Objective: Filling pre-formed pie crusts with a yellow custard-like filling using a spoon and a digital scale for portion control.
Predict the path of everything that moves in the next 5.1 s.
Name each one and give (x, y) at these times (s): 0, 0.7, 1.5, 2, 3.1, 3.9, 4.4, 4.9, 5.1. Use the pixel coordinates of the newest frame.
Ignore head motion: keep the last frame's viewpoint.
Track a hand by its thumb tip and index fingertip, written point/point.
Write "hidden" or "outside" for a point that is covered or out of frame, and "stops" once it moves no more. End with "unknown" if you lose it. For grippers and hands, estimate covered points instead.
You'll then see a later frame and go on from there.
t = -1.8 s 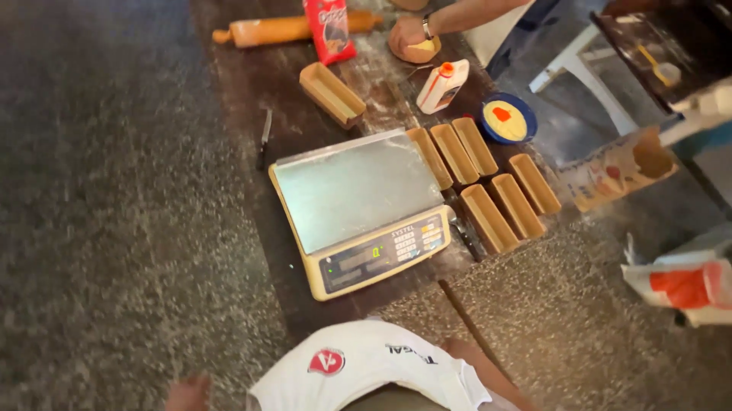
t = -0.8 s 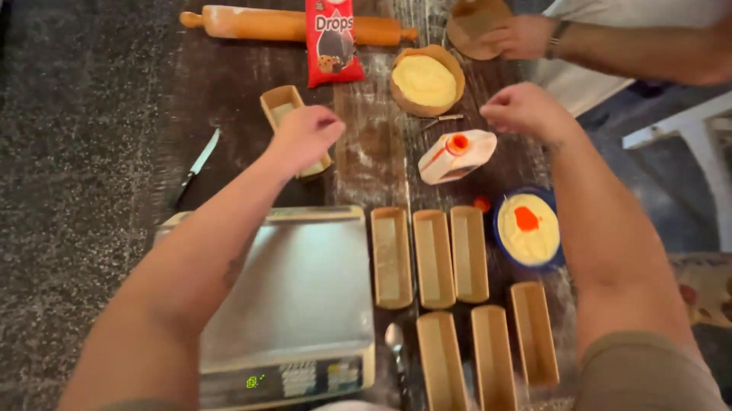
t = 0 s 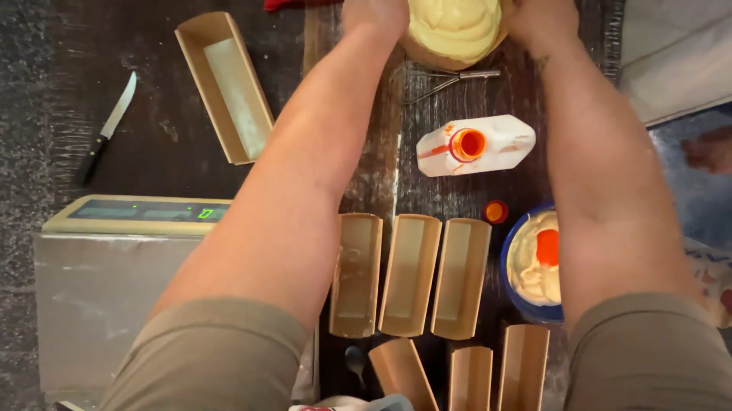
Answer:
round paper mold with yellow filling: (454, 25) (381, 93) (207, 306) (221, 298) stops
metal spoon with black handle: (359, 372) (359, 372) (359, 372) (359, 372) (359, 372) (359, 372) (359, 372) (359, 372) outside
left hand: (392, 7)/(391, 3) (263, 78)/(276, 90) (78, 341)/(100, 332) outside/(5, 390) unknown
right hand: (510, 13)/outside (460, 90)/(476, 95) (273, 324)/(290, 322) outside outside outside outside (383, 402)/(406, 378) outside

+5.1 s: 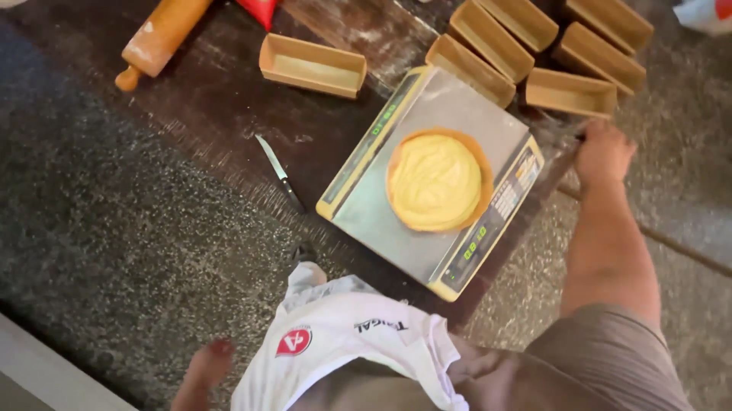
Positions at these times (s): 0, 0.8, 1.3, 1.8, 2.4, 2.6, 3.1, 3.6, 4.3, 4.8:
metal spoon with black handle: (575, 135) (554, 88) (494, 73) (493, 85) (236, 143) (315, 194) (414, 245) (451, 229) (493, 210) (481, 206)
rectangular brown paper loaf mold: (470, 71) (470, 71) (457, 65) (427, 113) (272, 212) (260, 181) (199, 156) (191, 212) (257, 239) (260, 244)
left hand: (229, 355)/(234, 344) (210, 300)/(211, 301) (211, 304)/(211, 306) (194, 239)/(214, 234) (258, 180)/(300, 195) (225, 157)/(267, 179) (151, 127)/(203, 151) (139, 188)/(172, 213) (211, 232)/(255, 237) (224, 227)/(266, 238)
right hand: (586, 140)/(581, 134) (562, 108)/(559, 111) (495, 86)/(508, 91) (509, 108)/(501, 88) (272, 159)/(277, 147) (315, 209)/(331, 204) (422, 275)/(437, 260) unknown

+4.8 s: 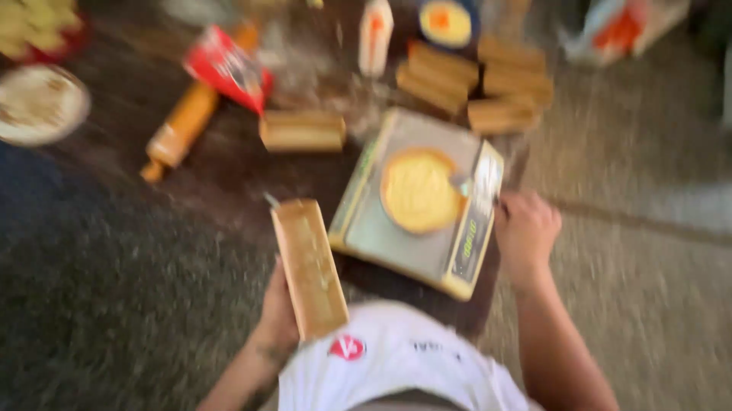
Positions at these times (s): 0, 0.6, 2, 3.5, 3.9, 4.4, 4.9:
metal spoon with black handle: (480, 193) (476, 182) (458, 187) (377, 178) (405, 164) (459, 198) (437, 202)
rectangular brown paper loaf mold: (310, 268) (281, 255) (347, 210) (361, 171) (363, 180) (340, 197) (346, 196)
left hand: (282, 253)/(316, 259) (271, 250)/(300, 251) (320, 194)/(348, 192) (332, 165)/(361, 160) (332, 169)/(362, 164) (310, 188)/(339, 185) (317, 187)/(345, 185)
right hand: (497, 207)/(499, 200) (492, 195)/(494, 190) (472, 200)/(472, 193) (410, 202)/(409, 196) (425, 200)/(424, 190) (475, 218)/(474, 213) (454, 222)/(453, 213)

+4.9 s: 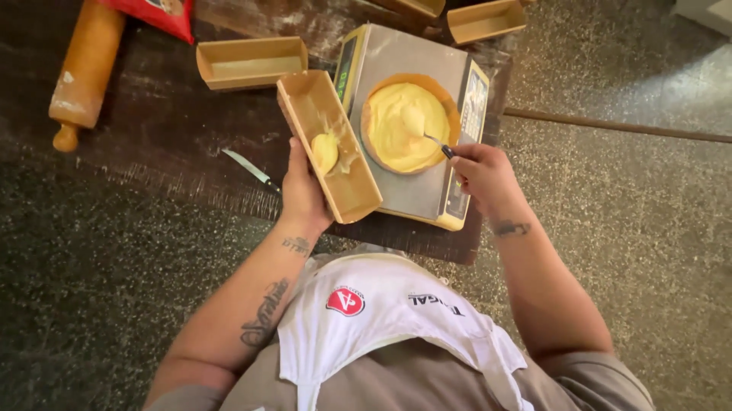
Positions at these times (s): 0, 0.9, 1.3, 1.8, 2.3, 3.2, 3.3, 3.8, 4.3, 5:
metal spoon with black handle: (433, 139) (457, 97) (398, 159) (409, 182) (393, 143) (463, 96) (470, 100) (459, 102) (461, 123) (457, 104)
rectangular brown paper loaf mold: (329, 146) (393, 115) (364, 122) (349, 146) (345, 148) (368, 166) (370, 181) (369, 219) (349, 235) (318, 228)
left hand: (293, 140)/(325, 132) (360, 100)/(395, 91) (335, 110)/(370, 101) (320, 135)/(352, 128) (313, 144)/(343, 137) (365, 163)/(391, 150) (367, 180)/(392, 166) (356, 233)/(379, 215) (321, 234)/(341, 220) (289, 226)/(317, 200)
right hand: (455, 161)/(451, 150) (491, 133)/(484, 116) (427, 178)/(424, 172) (423, 193)/(423, 186) (415, 183)/(420, 170) (499, 106)/(483, 108) (502, 111)/(484, 112) (491, 116)/(474, 108) (478, 136)/(472, 136) (475, 122)/(476, 110)

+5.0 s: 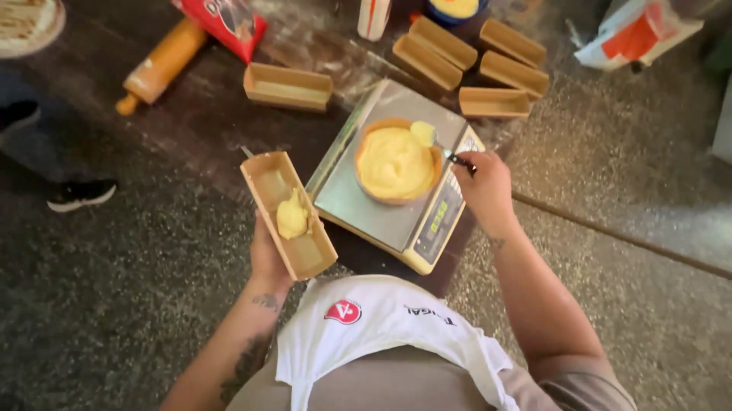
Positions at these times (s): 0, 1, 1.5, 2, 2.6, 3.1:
metal spoon with black handle: (443, 150) (424, 154) (423, 145) (408, 182) (440, 144) (426, 173)
rectangular brown paper loaf mold: (288, 215) (342, 178) (380, 150) (361, 146) (364, 159) (331, 174)
left hand: (262, 201)/(297, 192) (314, 166)/(338, 162) (355, 135)/(380, 136) (351, 144)/(350, 134) (331, 145)/(363, 143) (302, 165)/(331, 162)
right hand: (455, 168)/(459, 158) (444, 172)/(444, 168) (451, 173)/(445, 157) (431, 205)/(428, 189) (461, 166)/(453, 162) (440, 190)/(439, 182)

